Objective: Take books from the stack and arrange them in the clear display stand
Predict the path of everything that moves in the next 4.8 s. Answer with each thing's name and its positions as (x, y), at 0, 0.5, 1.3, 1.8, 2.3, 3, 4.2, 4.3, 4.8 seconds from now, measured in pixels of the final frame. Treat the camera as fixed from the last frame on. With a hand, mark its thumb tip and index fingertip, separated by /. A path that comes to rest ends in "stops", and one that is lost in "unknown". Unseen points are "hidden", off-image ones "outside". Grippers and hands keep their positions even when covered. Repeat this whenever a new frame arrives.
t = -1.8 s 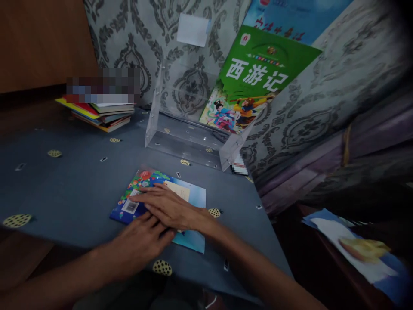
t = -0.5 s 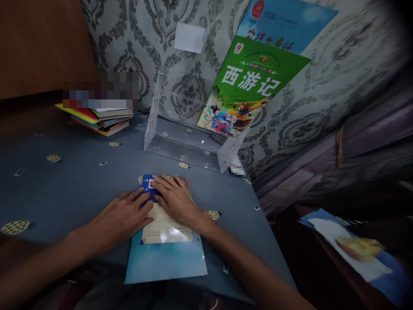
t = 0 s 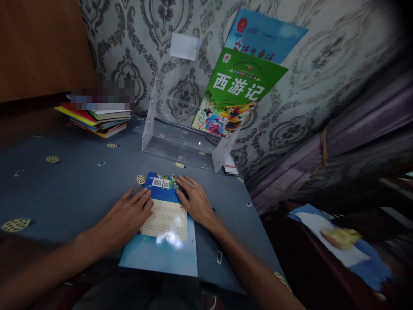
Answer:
blue children's book with orange carp cover: (162, 217) (163, 218) (163, 209) (169, 197) (167, 199) (161, 202) (164, 190) (166, 188) (183, 173)
left hand: (143, 214)/(152, 206) (155, 281)/(182, 239) (144, 253)/(170, 228) (180, 238)/(186, 216) (169, 180)/(171, 168) (170, 199)/(173, 192) (169, 206)/(160, 204) (171, 197)/(161, 200) (180, 158)/(163, 169)
right hand: (176, 191)/(173, 180) (178, 190)/(175, 180) (193, 182)/(188, 174) (186, 180)/(182, 173) (186, 239)/(187, 212) (166, 263)/(160, 231) (199, 220)/(191, 201) (196, 226)/(190, 201) (203, 191)/(202, 184)

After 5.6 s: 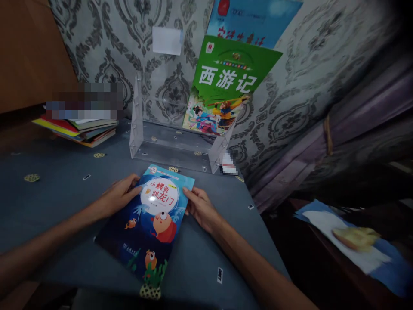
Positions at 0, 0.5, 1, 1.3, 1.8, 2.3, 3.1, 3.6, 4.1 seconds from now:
blue children's book with orange carp cover: (150, 220) (151, 219) (150, 217) (153, 217) (149, 220) (153, 220) (148, 216) (154, 214) (166, 213)
left hand: (143, 186)/(141, 185) (186, 218)/(171, 202) (172, 200)/(167, 207) (172, 200)/(167, 208) (174, 211)/(172, 211) (173, 202)/(166, 209) (157, 191)/(150, 191) unknown
right hand: (182, 187)/(180, 194) (185, 195)/(180, 190) (184, 198)/(178, 189) (183, 198)/(177, 188) (181, 203)/(178, 189) (183, 199)/(177, 190) (185, 199)/(180, 187) (195, 186)/(192, 179) (202, 176)/(190, 180)

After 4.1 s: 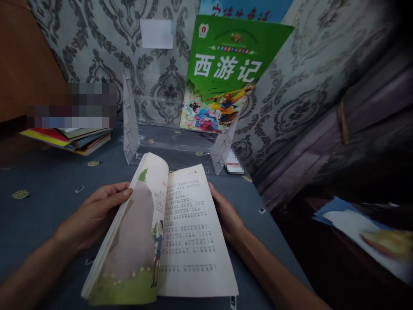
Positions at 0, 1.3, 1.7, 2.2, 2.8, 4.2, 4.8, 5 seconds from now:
blue children's book with orange carp cover: (164, 229) (172, 232) (175, 231) (181, 232) (184, 232) (145, 234) (128, 218) (130, 221)
left hand: (142, 196)/(143, 192) (148, 199)/(153, 196) (153, 200)/(157, 200) (162, 202)/(167, 200) (171, 202)/(176, 203) unknown
right hand: (203, 182)/(191, 186) (206, 180)/(180, 191) (207, 180)/(182, 191) (209, 182)/(182, 193) (207, 184)/(183, 191) (204, 190)/(193, 198) (178, 218)/(174, 210) (178, 210)/(171, 191)

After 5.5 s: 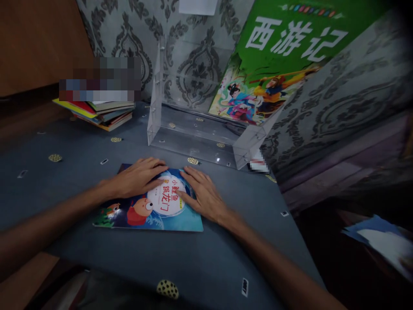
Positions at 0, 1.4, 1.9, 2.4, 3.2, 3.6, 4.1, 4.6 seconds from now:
blue children's book with orange carp cover: (153, 199) (156, 197) (156, 197) (159, 188) (166, 196) stops
left hand: (164, 180)/(171, 170) (121, 224)/(135, 191) (107, 218)/(139, 201) (105, 199)/(129, 194) (153, 159)/(150, 160) (175, 217)/(190, 205) (183, 212)/(197, 190) (192, 207)/(196, 176)
right hand: (177, 191)/(176, 172) (183, 240)/(185, 186) (182, 241)/(184, 188) (192, 211)/(184, 191) (200, 185)/(202, 194) (199, 184)/(204, 195) (198, 188)/(195, 186) (198, 190)/(197, 188)

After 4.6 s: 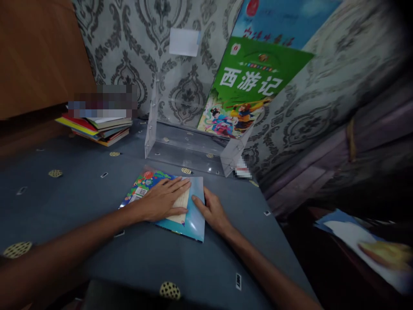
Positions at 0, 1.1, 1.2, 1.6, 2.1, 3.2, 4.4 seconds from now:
left hand: (188, 213)/(190, 185) (151, 236)/(160, 206) (152, 230)/(159, 206) (154, 218)/(155, 209) (156, 216)/(154, 209) (142, 186)/(149, 176) (140, 190)/(144, 165)

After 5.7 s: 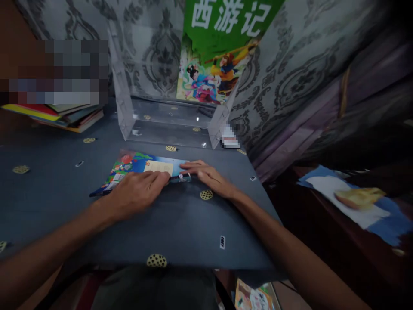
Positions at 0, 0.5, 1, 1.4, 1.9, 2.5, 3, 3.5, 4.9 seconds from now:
blue children's book with orange carp cover: (143, 172) (139, 160) (154, 168) (157, 173) (151, 162) (127, 189) (127, 191) stops
left hand: (166, 183)/(168, 185) (121, 130)/(125, 147) (123, 122)/(132, 133) (141, 143)/(142, 137) (124, 134)/(131, 132) (147, 150)/(146, 157) (171, 200)/(166, 190) (168, 195)/(169, 190) (155, 159)/(160, 159)
right hand: (193, 175)/(180, 176) (186, 158)/(187, 158) (175, 156)/(175, 161) (181, 166)/(179, 168) (170, 188)/(169, 189) (176, 179)/(172, 174) (176, 183)/(170, 182) (177, 185)/(173, 181) (172, 158)/(160, 156)

